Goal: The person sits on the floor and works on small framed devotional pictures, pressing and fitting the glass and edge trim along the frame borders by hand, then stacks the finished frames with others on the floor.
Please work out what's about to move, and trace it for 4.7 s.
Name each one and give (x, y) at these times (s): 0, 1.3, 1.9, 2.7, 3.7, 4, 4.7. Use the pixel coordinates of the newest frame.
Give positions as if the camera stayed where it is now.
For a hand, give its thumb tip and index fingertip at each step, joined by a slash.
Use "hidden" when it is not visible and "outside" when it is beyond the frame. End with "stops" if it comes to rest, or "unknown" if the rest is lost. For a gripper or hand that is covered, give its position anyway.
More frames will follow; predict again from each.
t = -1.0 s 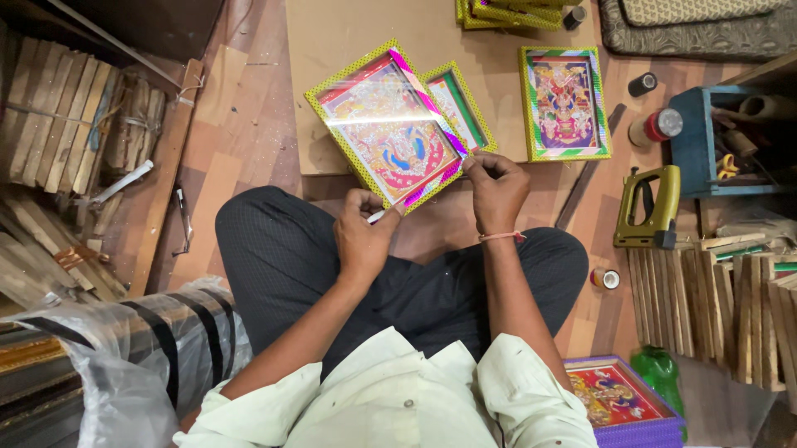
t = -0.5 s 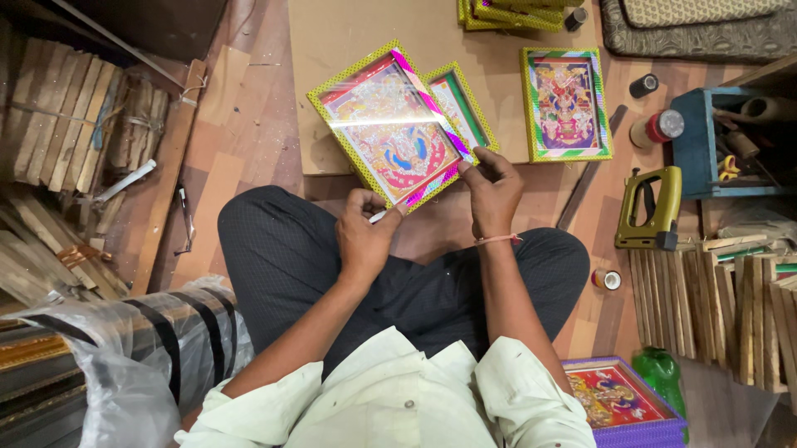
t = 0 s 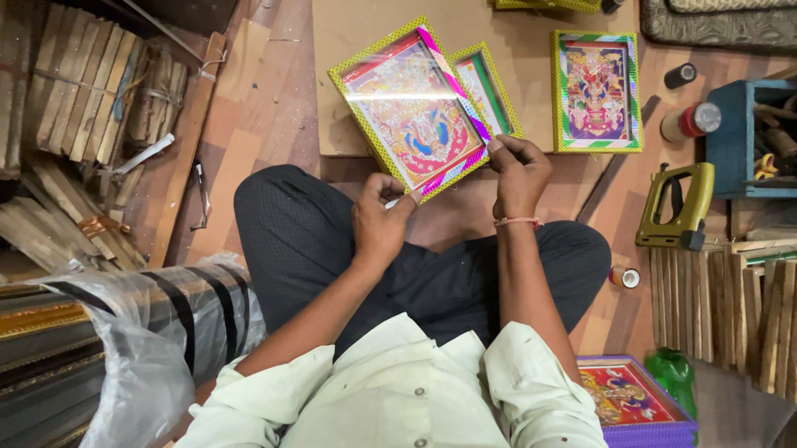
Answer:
small roll of shiny pink striped tape: (391, 203) (387, 198) (387, 194) hidden (365, 174) hidden hidden
left hand: (416, 193)/(400, 190) (413, 190)/(398, 184) (411, 188)/(396, 182) (401, 190)/(396, 185) (359, 140)/(359, 146) (342, 70)/(327, 60) (380, 190)/(371, 174)
right hand: (495, 143)/(497, 138) (482, 142)/(497, 136) (520, 147)/(534, 142) (425, 205)/(426, 182) (528, 161)/(539, 149) (522, 151)/(535, 144) (507, 129)/(508, 120)

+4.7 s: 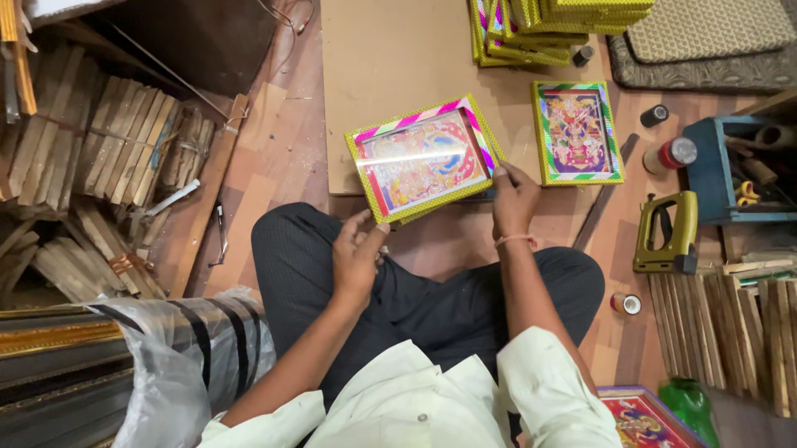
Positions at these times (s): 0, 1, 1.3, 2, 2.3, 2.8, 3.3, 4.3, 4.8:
small roll of shiny pink striped tape: hidden (407, 251) (408, 252) (375, 229) stops
left hand: (384, 225)/(375, 212) (427, 260)/(410, 209) (428, 259)/(411, 233) (399, 223)/(380, 235) (400, 224)/(378, 236) (399, 226)/(380, 237) (401, 225)/(381, 238) (397, 225)/(382, 217) (399, 225)/(374, 212)
right hand: (498, 169)/(499, 161) (435, 245)/(427, 241) (434, 244)/(430, 240) (500, 169)/(501, 167) (501, 169)/(502, 167) (501, 169)/(502, 166) (494, 169)/(506, 158) (501, 162)/(507, 159) (501, 162)/(510, 159)

